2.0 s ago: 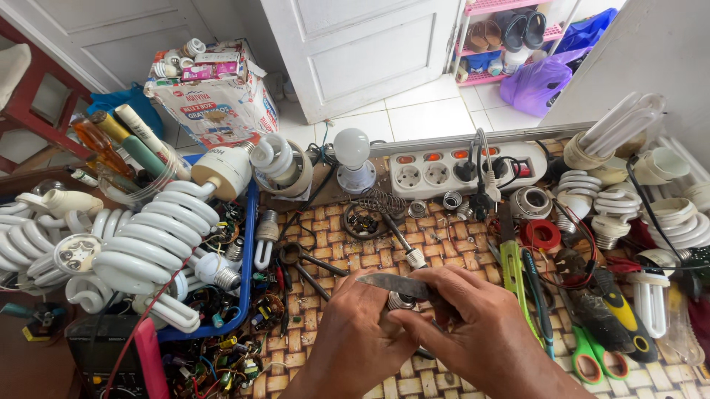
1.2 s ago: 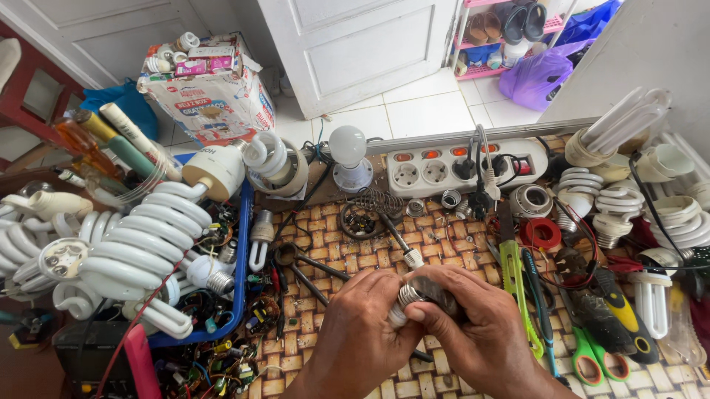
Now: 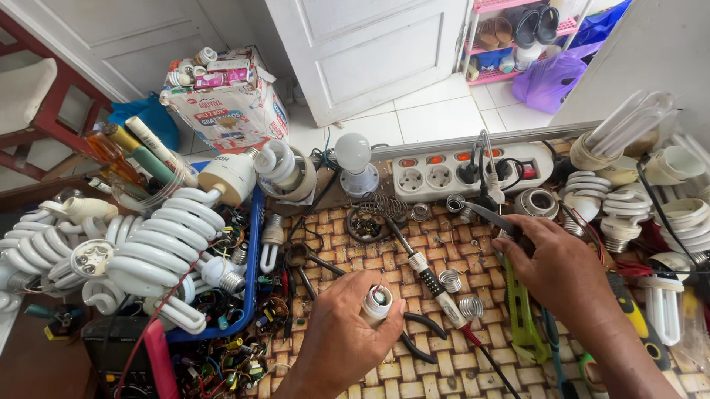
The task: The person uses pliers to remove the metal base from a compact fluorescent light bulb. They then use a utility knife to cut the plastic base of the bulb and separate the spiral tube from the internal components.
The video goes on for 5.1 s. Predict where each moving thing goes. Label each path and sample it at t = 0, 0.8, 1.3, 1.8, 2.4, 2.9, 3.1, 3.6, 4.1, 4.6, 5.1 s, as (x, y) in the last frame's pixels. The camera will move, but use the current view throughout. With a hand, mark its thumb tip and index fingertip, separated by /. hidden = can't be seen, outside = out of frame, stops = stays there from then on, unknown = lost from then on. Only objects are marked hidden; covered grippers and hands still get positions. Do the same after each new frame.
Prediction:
spiral fluorescent bulb with beige housing: (377, 306) (323, 323) (367, 307) (454, 299) (505, 299) (473, 302) (470, 294) (411, 273) (354, 310) (317, 292) (316, 289)
pointed knife with brown handle: (505, 225) (468, 255) (463, 271) stops
notched blade tool with dark handle: (593, 315) (593, 315) hidden hidden (640, 315) (680, 302) outside (512, 285) (396, 266) (367, 347) (363, 338)
left hand: (400, 305)/(385, 298) (309, 276)/(316, 285) (324, 246)/(337, 257) (429, 233)/(440, 250) (483, 230)/(494, 245) (436, 229)/(448, 245) (422, 224)/(437, 242) (328, 258)/(366, 241) (331, 325)/(375, 336) (325, 314)/(340, 289) (308, 306)/(332, 284)
right hand: (501, 245)/(506, 220) (465, 269)/(471, 241) (557, 258)/(557, 243) (548, 315)/(548, 303) (613, 319)/(631, 301) (673, 344)/(696, 344) outside (470, 283)/(500, 285) (380, 287)/(384, 261) (383, 366)/(368, 319) (377, 354)/(369, 319)

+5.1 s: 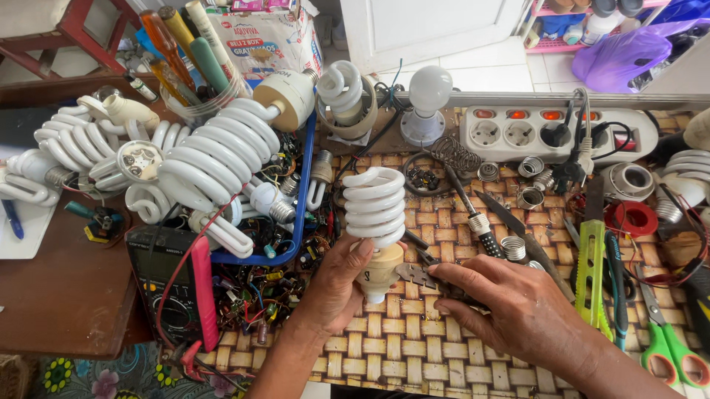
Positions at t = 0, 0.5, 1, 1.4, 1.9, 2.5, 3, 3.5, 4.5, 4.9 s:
spiral fluorescent bulb with beige housing: (376, 231) (376, 251) (385, 248) (393, 252) (395, 241) (376, 245) (381, 246) (385, 247) stops
notched blade tool with dark handle: (444, 286) (443, 298) (440, 297) (432, 304) (458, 293) (438, 293) (441, 287) (432, 291) stops
left hand: (370, 246)/(391, 229) (389, 276)/(394, 252) (405, 279)/(400, 249) (409, 282)/(401, 245) (409, 282)/(413, 237) (393, 273)/(391, 246) (391, 260)/(405, 250) (401, 268)/(404, 266) (401, 293)/(405, 262) (407, 296)/(409, 269)
right hand: (440, 307)/(437, 270) (443, 314)/(433, 279) (443, 314)/(436, 290) (444, 321)/(438, 290) (467, 314)/(456, 285) (436, 307)/(429, 279) (440, 299)/(432, 274) (443, 306)/(437, 277) (454, 324)/(436, 282) (451, 322)/(429, 278)

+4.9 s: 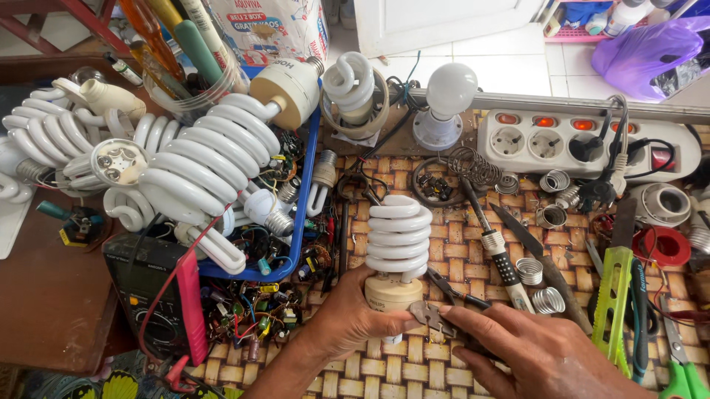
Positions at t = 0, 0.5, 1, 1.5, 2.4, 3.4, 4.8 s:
spiral fluorescent bulb with beige housing: (396, 260) (397, 265) (397, 270) (412, 268) (419, 279) (408, 282) (403, 276)
notched blade tool with dark handle: (446, 326) (453, 321) (452, 325) (451, 327) (447, 339) (480, 341) (468, 341)
left hand: (416, 325)/(418, 290) (394, 285)/(411, 269) (406, 303)/(423, 287) (424, 308)/(424, 299) (424, 312)/(427, 295) (404, 321)/(427, 297) (398, 328)/(413, 295)
right hand: (463, 355)/(442, 306) (469, 349)/(451, 303) (468, 348)/(449, 310) (472, 345)/(462, 316) (465, 357)/(458, 332) (484, 381)/(475, 324) (476, 369)/(470, 318)

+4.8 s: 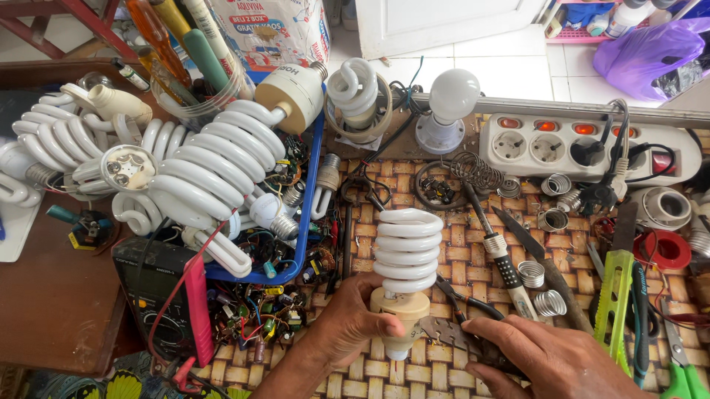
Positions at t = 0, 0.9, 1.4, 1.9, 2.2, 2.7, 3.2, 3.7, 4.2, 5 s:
spiral fluorescent bulb with beige housing: (405, 277) (400, 278) (410, 283) (415, 278) (443, 291) (428, 286) (426, 284) (425, 288) (414, 281) (408, 287)
notched blade tool with dark handle: (468, 341) (466, 345) (465, 348) (464, 353) (473, 358) (477, 366) (469, 371) (472, 361) (473, 356) (467, 358)
left hand: (400, 329)/(415, 295) (394, 305)/(422, 297) (404, 328)/(432, 293) (428, 314)/(424, 296) (439, 335)/(432, 296) (434, 328)/(431, 297) (435, 326)/(433, 294) (429, 325)/(431, 294) (410, 297)/(424, 277) (414, 321)/(423, 300)
right hand: (477, 369)/(470, 319) (470, 371)/(465, 324) (469, 373)/(467, 336) (477, 372)/(477, 333) (483, 391)/(487, 353) (473, 393)/(474, 354) (459, 389)/(469, 353) (467, 376)/(475, 342) (468, 376)/(472, 333) (469, 382)/(466, 338)

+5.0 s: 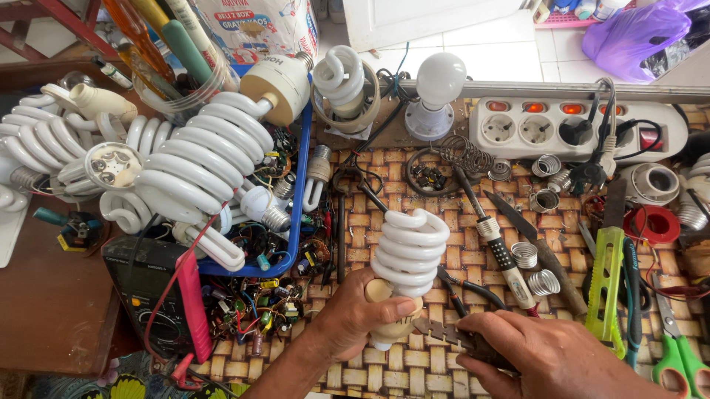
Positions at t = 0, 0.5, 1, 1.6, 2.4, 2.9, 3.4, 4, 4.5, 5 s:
spiral fluorescent bulb with beige housing: (404, 273) (407, 264) (418, 269) (424, 272) (405, 266) (390, 266) (392, 271) (412, 274) (407, 271) (400, 269)
notched blade tool with dark handle: (466, 340) (460, 337) (468, 346) (472, 363) (470, 343) (462, 337) (466, 321) (467, 344) (467, 349) (455, 351)
left hand: (411, 305)/(420, 285) (423, 300)/(425, 289) (431, 302)/(428, 284) (436, 306)/(433, 287) (415, 301)/(421, 267) (409, 296)/(413, 276) (404, 296)/(411, 279) (422, 311)/(419, 293) (421, 310)/(419, 288) (419, 304)/(414, 282)
right hand: (469, 363)/(464, 321) (470, 361)/(474, 328) (473, 370)/(479, 339) (465, 384)/(470, 348) (461, 360)/(470, 329) (455, 356)/(462, 316) (463, 343)/(466, 306) (464, 364)/(464, 337) (457, 373)/(457, 344) (445, 364)/(456, 334)

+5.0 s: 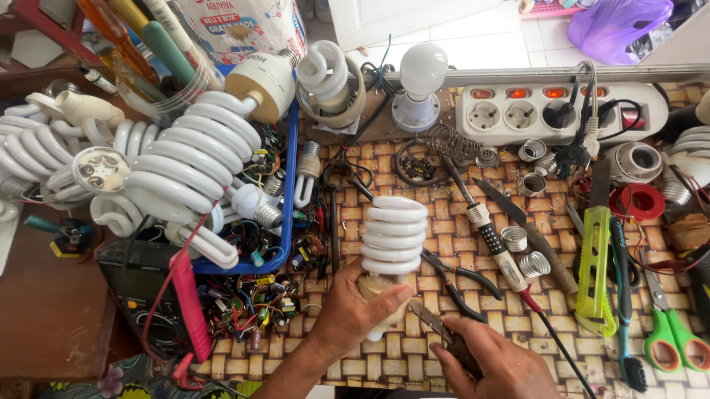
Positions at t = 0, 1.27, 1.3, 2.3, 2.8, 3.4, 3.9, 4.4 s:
notched blade tool with dark handle: (449, 337) (460, 312) (460, 315) (461, 339) (453, 343) (453, 320) (453, 315) (461, 317)
left hand: (410, 292)/(405, 271) (403, 282)/(414, 275) (403, 282)/(413, 274) (412, 285)/(415, 274) (417, 288)/(416, 278) (386, 278)/(400, 269) (385, 278)/(405, 264) (409, 295)/(415, 284)
right hand: (440, 350)/(450, 321) (457, 335)/(458, 304) (458, 334)/(458, 303) (451, 363)/(460, 336) (448, 349)/(461, 323) (446, 341)/(447, 302) (449, 341)/(448, 300) (461, 340)/(456, 307)

